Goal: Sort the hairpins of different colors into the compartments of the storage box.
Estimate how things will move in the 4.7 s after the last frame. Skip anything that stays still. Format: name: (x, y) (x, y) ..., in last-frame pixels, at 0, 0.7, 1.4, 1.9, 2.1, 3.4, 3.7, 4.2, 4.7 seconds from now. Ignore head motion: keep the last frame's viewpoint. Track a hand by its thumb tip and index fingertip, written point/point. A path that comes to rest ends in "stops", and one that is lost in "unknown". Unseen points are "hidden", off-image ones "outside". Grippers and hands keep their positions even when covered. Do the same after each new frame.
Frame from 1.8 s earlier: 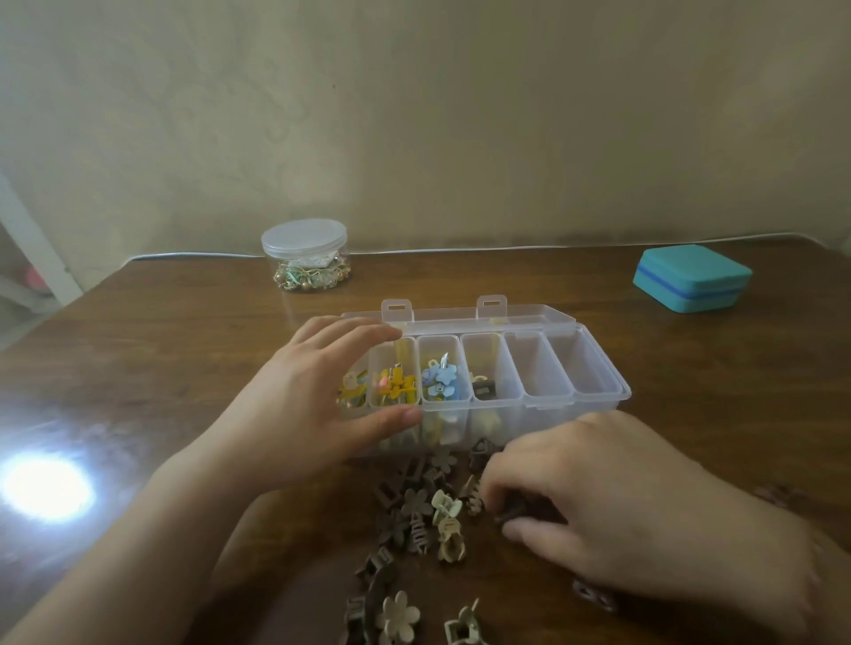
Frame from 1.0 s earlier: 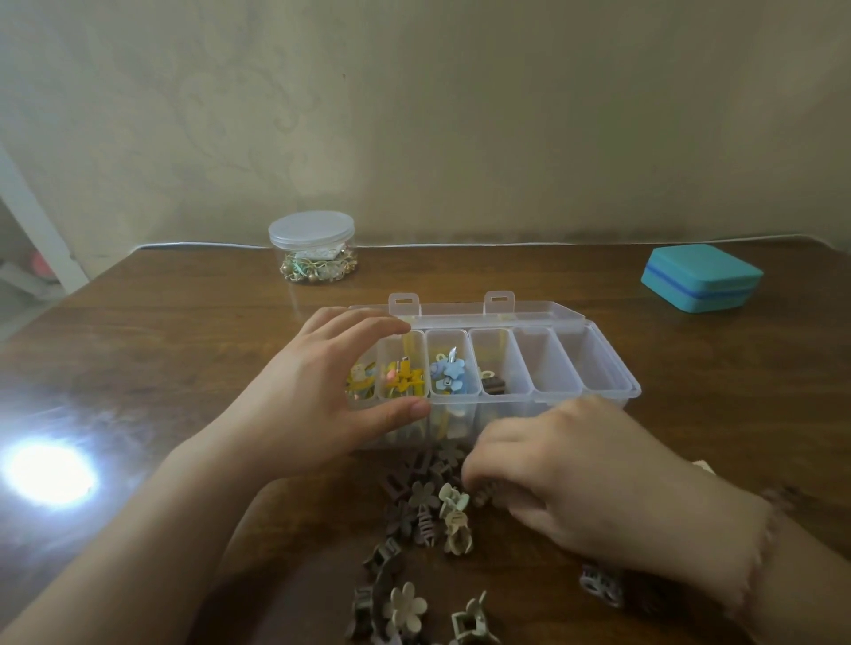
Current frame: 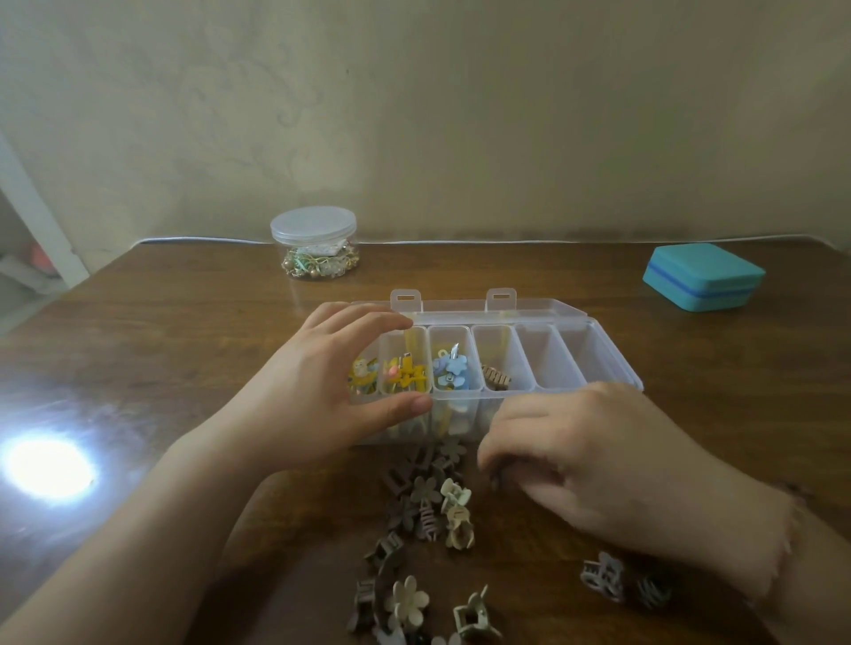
dark brown hair clip: (499, 475) (495, 367) hidden hidden hidden hidden hidden hidden hidden
small dark brown hair clip: (520, 451) (520, 451) (520, 451) (522, 394) (508, 360) hidden hidden hidden hidden
gray openwork hair clip: (604, 576) (604, 576) (604, 576) (604, 576) (604, 576) (604, 576) (604, 576) (584, 321) hidden
right hand: (498, 469)/(470, 467) (522, 486)/(508, 420) (526, 408)/(506, 400) (511, 410)/(488, 385) (520, 366)/(500, 335) (575, 360)/(555, 303) (600, 620)/(530, 517) (563, 338)/(559, 294) (591, 564)/(575, 503)

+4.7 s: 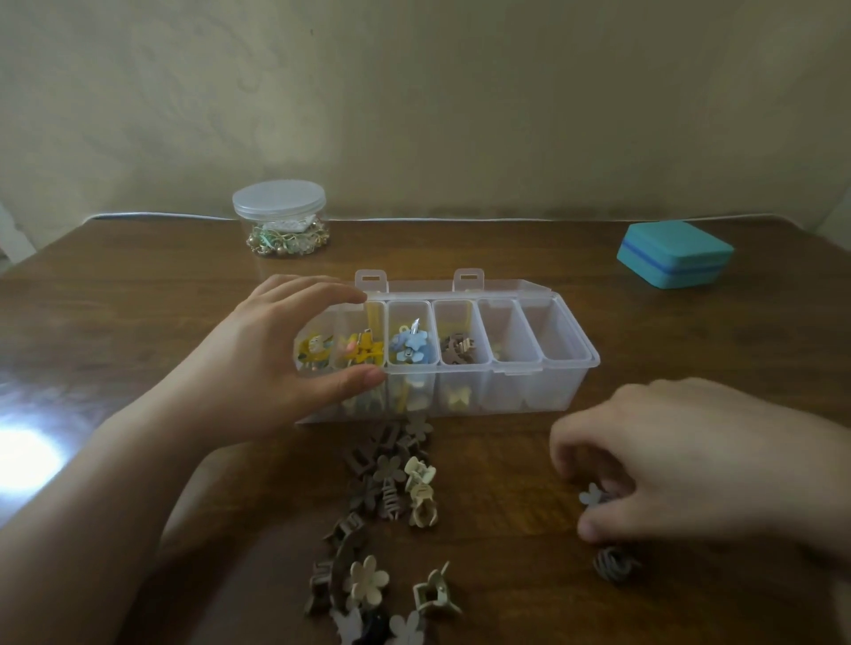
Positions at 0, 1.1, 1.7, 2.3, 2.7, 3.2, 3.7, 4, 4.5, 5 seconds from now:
small cream hair clip: (419, 472) hidden (505, 327) hidden hidden hidden hidden hidden hidden hidden
beige round hair clip: (423, 507) (423, 507) (423, 507) (423, 507) (492, 352) hidden hidden hidden hidden hidden
cream flower hair clip: hidden hidden hidden (464, 521) (445, 553) (451, 562) hidden hidden hidden hidden
pale square openwork hair clip: (435, 592) (435, 592) (435, 592) (435, 592) (435, 592) (435, 592) (435, 592) (435, 592) (508, 327) hidden
light gray flower hair clip: (407, 629) (407, 629) (407, 629) (407, 629) (407, 629) (407, 629) (407, 629) (407, 629) (407, 629) (454, 489)
right hand: (551, 535)/(538, 476) (432, 517)/(381, 474) (506, 345)/(490, 304) (458, 522)/(412, 469) (495, 378)/(482, 351) (461, 569)/(402, 555) (510, 346)/(498, 308) (452, 575)/(395, 539) (512, 342)/(504, 301) (386, 631)/(393, 621)

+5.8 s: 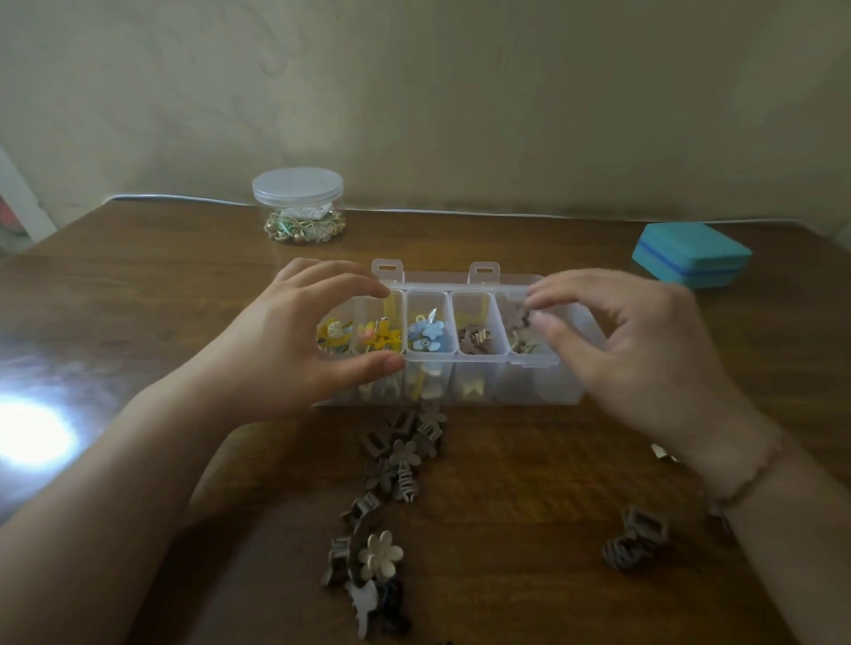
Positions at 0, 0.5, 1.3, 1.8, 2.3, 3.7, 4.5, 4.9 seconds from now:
cream rectangular hair clip: (664, 452) (673, 444) (527, 356) stops
reddish brown hair clip: (752, 461) (752, 461) (752, 461) (744, 450) (513, 322) hidden hidden hidden
gray-brown rounded hair clip: (732, 519) (732, 519) (732, 519) (732, 519) (732, 519) (732, 519) (732, 519) (726, 483)
right hand: (539, 316)/(526, 297) (667, 462)/(635, 409) (681, 248)/(676, 246) (723, 469)/(694, 440) (564, 268)/(564, 259) (659, 533)/(586, 470) (651, 266)/(660, 266) (706, 510)/(671, 463)

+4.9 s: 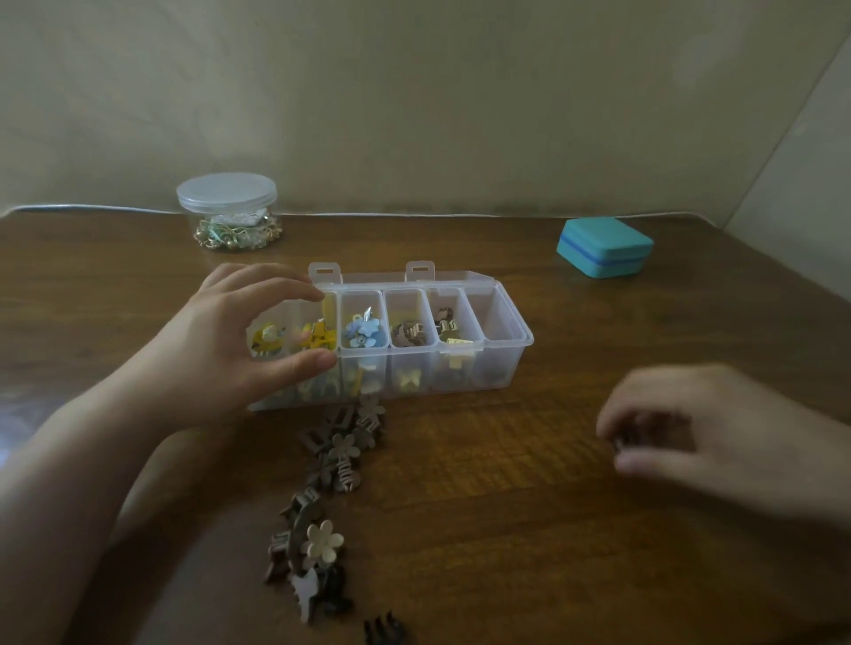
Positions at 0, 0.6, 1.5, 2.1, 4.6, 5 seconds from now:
right hand: (608, 465)/(581, 428) (387, 389)/(378, 361) (458, 304)/(457, 295) (449, 341)/(428, 315) (415, 423)/(406, 406) (488, 287)/(488, 273)

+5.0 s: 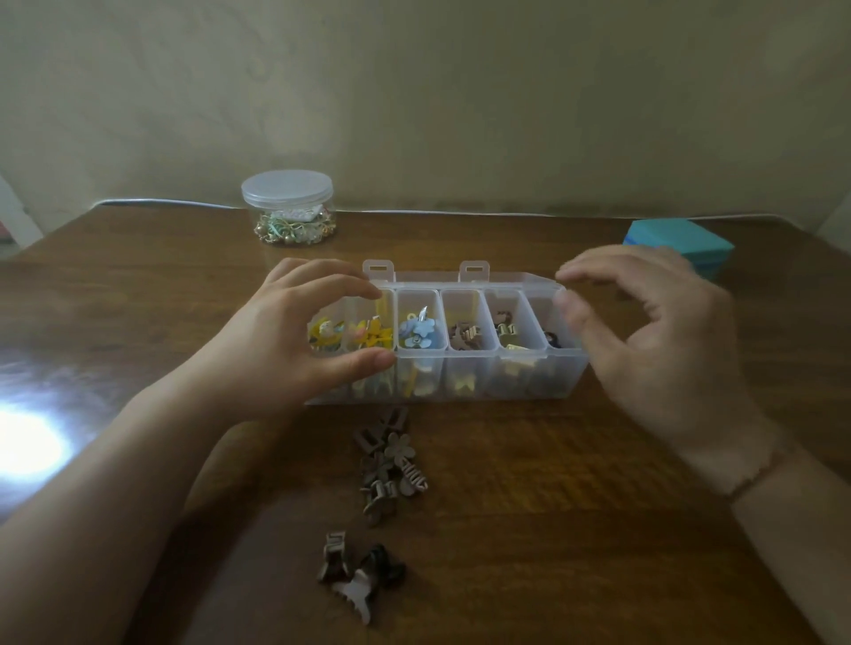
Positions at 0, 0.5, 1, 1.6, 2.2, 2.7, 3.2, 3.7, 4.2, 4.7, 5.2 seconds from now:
pale gray claw hair clip: (356, 594) (356, 594) (427, 488) (509, 507) hidden hidden hidden hidden hidden hidden hidden
black hair clip: (383, 568) hidden hidden (557, 299) (547, 319) hidden hidden hidden hidden hidden hidden
taupe flower hair clip: (399, 450) (399, 450) (399, 450) (399, 450) (399, 450) (399, 450) (399, 450) (444, 399) (496, 342) hidden hidden
pinkish zigzag hair clip: (414, 479) (414, 479) (414, 479) (414, 479) (414, 479) (414, 479) (574, 276) (552, 329) hidden hidden hidden
dark brown rectangular hair clip: (395, 419) (395, 419) (395, 419) (395, 419) (395, 419) (395, 419) (395, 419) (395, 419) (395, 419) (395, 419) (458, 395)
right hand: (559, 291)/(558, 276) (390, 562)/(374, 542) (461, 497)/(443, 487) (556, 322)/(556, 275) (517, 413)/(497, 392) (407, 451)/(418, 413) (554, 286)/(564, 274) (403, 476)/(376, 426) (493, 354)/(490, 316) (420, 436)/(394, 388) (456, 418)/(430, 375)

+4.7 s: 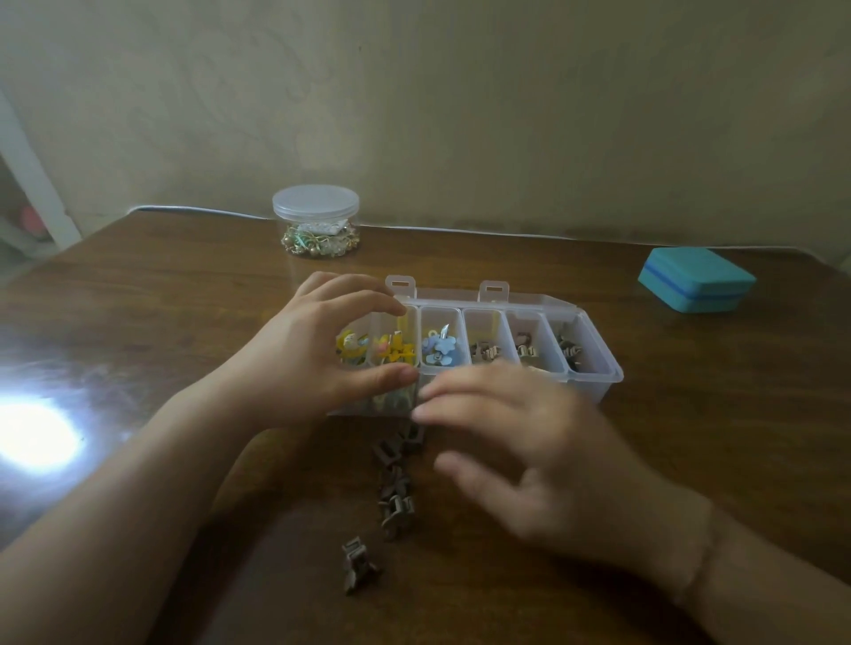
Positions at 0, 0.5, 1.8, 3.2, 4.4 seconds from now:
dark brown rectangular hair clip: (411, 436) (477, 415) hidden hidden hidden
brown claw hair clip: (358, 564) (358, 564) (358, 564) (358, 564) (524, 340)
right hand: (441, 454)/(418, 405) (477, 439)/(453, 394) (510, 321)/(508, 319) (419, 493)/(392, 473) (510, 360)/(501, 320)

